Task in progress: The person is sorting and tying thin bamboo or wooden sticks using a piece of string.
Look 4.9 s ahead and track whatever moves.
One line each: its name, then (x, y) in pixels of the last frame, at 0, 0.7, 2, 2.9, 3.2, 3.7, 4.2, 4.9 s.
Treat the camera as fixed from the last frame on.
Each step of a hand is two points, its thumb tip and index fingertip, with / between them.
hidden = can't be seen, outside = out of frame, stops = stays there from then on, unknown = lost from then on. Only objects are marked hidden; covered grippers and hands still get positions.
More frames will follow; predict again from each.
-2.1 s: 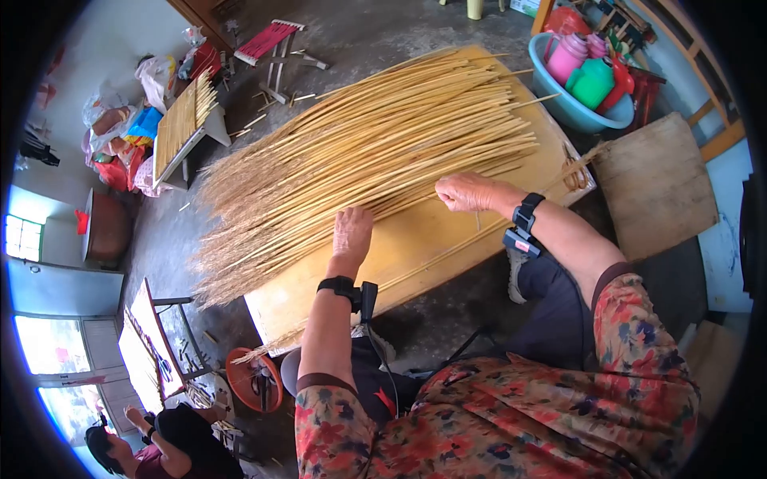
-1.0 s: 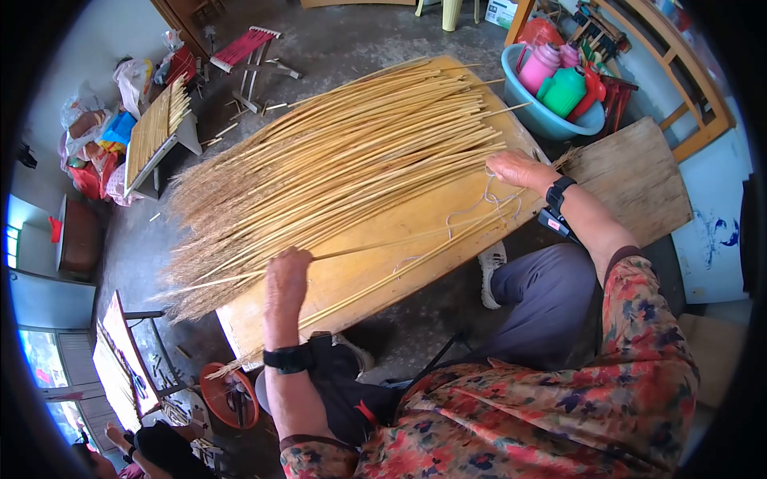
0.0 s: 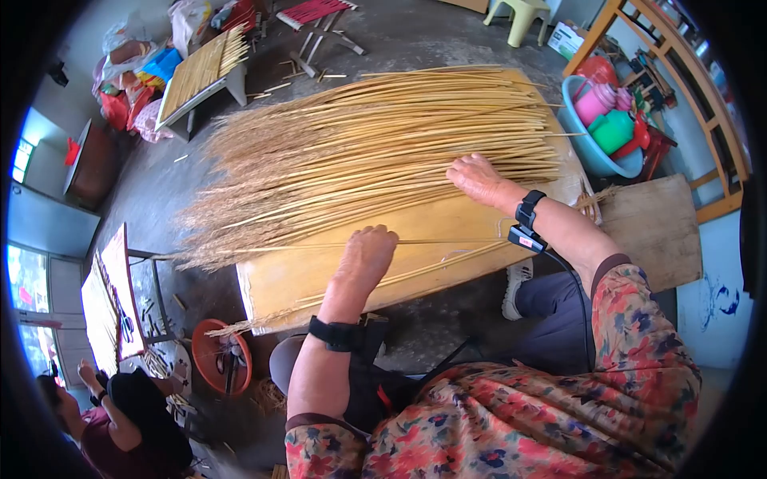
long reed stalk with feathery tip: (374, 242) (379, 227) (373, 211) (388, 221) (386, 217) (386, 223) (402, 226) (390, 245)
left hand: (383, 241)/(389, 240) (391, 231)/(398, 227) (382, 209)/(379, 210) (351, 209)/(366, 207) (349, 204)/(367, 200) (352, 210)/(370, 207) (363, 212)/(380, 212) (365, 228)/(383, 231)
right hand: (459, 177)/(459, 178) (467, 194)/(465, 190) (459, 198)/(454, 195) (474, 192)/(471, 187) (463, 146)/(459, 141) (429, 113)/(427, 110) (450, 112)/(443, 111) (421, 191)/(420, 191)

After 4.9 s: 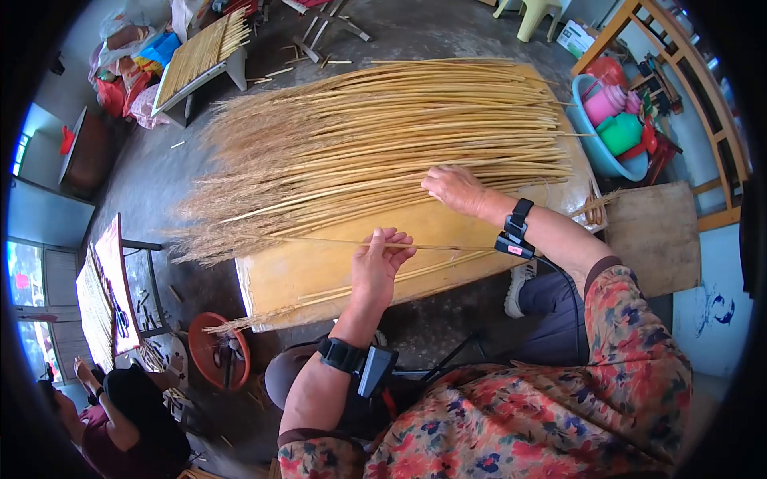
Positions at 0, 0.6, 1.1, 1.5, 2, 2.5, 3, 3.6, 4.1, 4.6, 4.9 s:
long reed stalk with feathery tip: (401, 245) (393, 240) (386, 218) (379, 216) (406, 203) (394, 210) (405, 212) (407, 206) (462, 190) (464, 196) (453, 208)
long reed stalk with feathery tip: hidden (384, 192) (393, 106) (398, 193) (424, 189) outside (521, 127) (437, 190) (475, 180) (479, 186) (467, 199)
left hand: (376, 227)/(395, 230) (371, 221)/(389, 223) (366, 205)/(382, 201) (364, 199)/(374, 186) (360, 199)/(373, 186) (371, 195)/(388, 185) (381, 197)/(395, 178) (375, 197)/(381, 181) (357, 190)/(367, 186) (350, 198)/(359, 191) (397, 200)/(408, 192)
right hand: (434, 188)/(433, 187) (427, 189)/(429, 185) (480, 126)/(475, 116) (431, 191)/(427, 185) (419, 200)/(414, 193) (576, 2)/outside (561, 101)/(543, 97) (469, 167)/(456, 203) (549, 159)/(528, 155) (543, 173)/(522, 172) (526, 183)/(504, 181)

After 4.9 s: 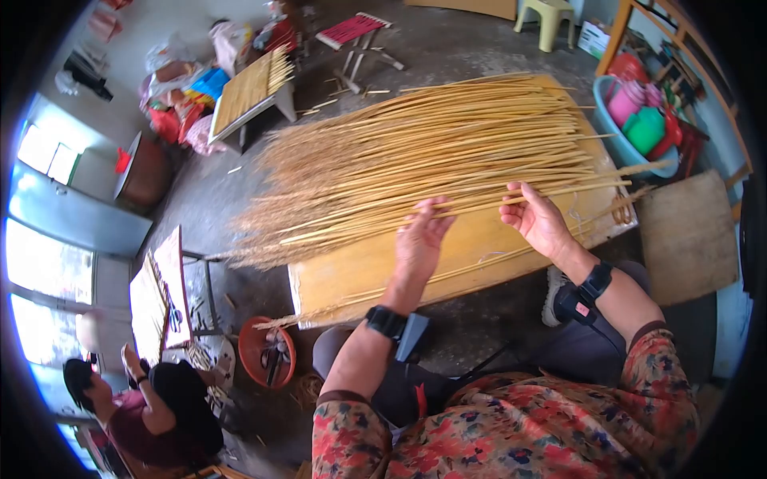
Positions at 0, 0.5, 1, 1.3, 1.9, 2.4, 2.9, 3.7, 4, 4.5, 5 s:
long reed stalk with feathery tip: (461, 210) (451, 216) (454, 216) (464, 215) (462, 225) (473, 219) (472, 222) (455, 230) stops
long reed stalk with feathery tip: (473, 201) (469, 210) (466, 211) (479, 207) (474, 218) (483, 213) (486, 217) (474, 223) stops
left hand: (413, 207)/(422, 200) (419, 209)/(430, 201) (411, 212)/(420, 210) (416, 214)/(423, 208) (411, 226)/(416, 223) (413, 226)/(418, 224) (417, 228)/(422, 227) (420, 227)/(426, 225) (420, 228)/(425, 226) (421, 228)/(430, 222) (426, 228)/(434, 223)
right hand: (525, 180)/(507, 182) (530, 185)/(521, 191) (526, 193)/(518, 189) (527, 189)/(520, 192) (525, 196)/(514, 199) (531, 195)/(507, 201) (528, 199)/(507, 208) (549, 195)/(538, 199) (549, 194)/(538, 198) (546, 194)/(537, 198) (542, 196)/(531, 200)

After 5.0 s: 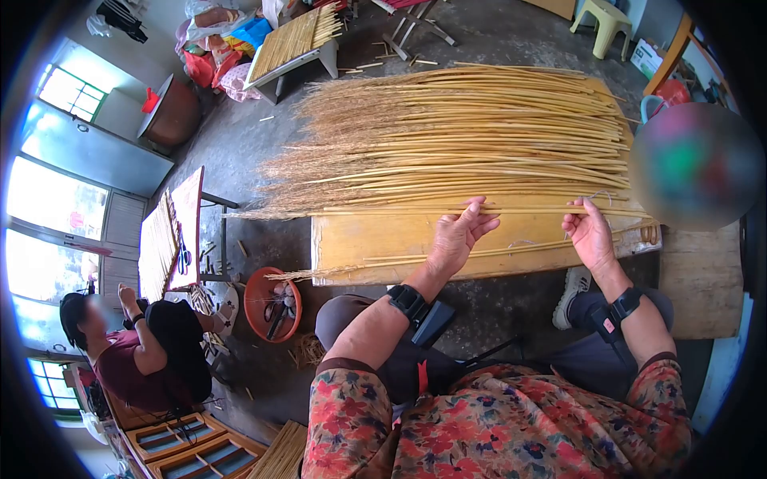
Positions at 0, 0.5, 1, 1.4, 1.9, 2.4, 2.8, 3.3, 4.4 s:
long reed stalk with feathery tip: (497, 212) (519, 213) (527, 215) (527, 214) (536, 214) (504, 215) stops
long reed stalk with feathery tip: (521, 210) (529, 212) (538, 214) (538, 213) (548, 214) (526, 212) stops
right hand: (589, 198)/(578, 199) (586, 200)/(573, 203) (588, 201)/(570, 206) (587, 201)/(569, 204) (585, 202)/(569, 203) (585, 200)/(570, 202) (587, 198)/(575, 201) (586, 200)/(574, 201) (549, 229)/(543, 239)

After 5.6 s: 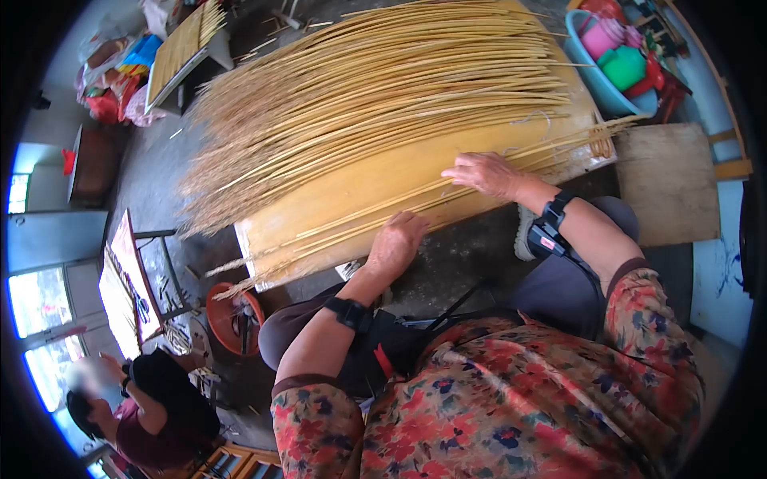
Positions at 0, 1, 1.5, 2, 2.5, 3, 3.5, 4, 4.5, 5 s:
long reed stalk with feathery tip: (413, 194) (420, 201) (419, 201) (423, 198) (439, 195) (432, 197) (427, 195) (420, 199) stops
long reed stalk with feathery tip: (429, 187) (431, 194) (431, 194) (431, 192) (445, 190) (439, 194) (436, 191) (429, 193) stops

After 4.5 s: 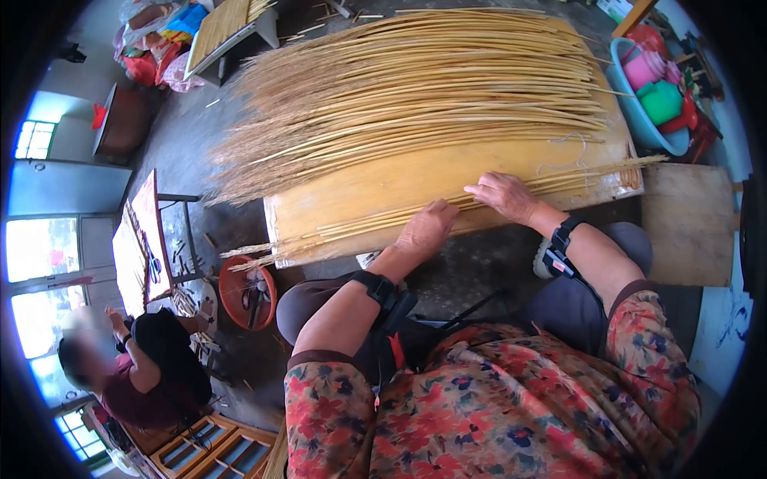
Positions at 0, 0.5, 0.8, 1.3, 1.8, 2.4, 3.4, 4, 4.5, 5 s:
long reed stalk with feathery tip: (455, 200) (454, 201) (457, 201) (461, 195) (464, 198) (469, 178) (487, 145) stops
long reed stalk with feathery tip: (465, 196) (464, 197) (467, 198) (470, 193) (472, 196) (478, 175) (502, 136) stops
piece of white string: (580, 147) (580, 147) (580, 147) (580, 147) (580, 147) (580, 147) (558, 166) (565, 164) (546, 166) (559, 168)
left hand: (453, 220)/(456, 210) (455, 220)/(456, 212) (454, 217)/(457, 209) (465, 191)/(460, 189) (470, 190)/(466, 197) (475, 182)/(471, 192) (473, 151)/(472, 163) (473, 149)/(473, 159) stops
right hand: (479, 197)/(471, 187) (479, 197)/(472, 186) (479, 198)/(472, 187) (479, 197)/(473, 188) (479, 196)/(479, 190) (495, 183)/(493, 171) (582, 137)/(585, 132) (583, 140)/(586, 146) (564, 154)/(566, 156) (573, 148)/(573, 142)

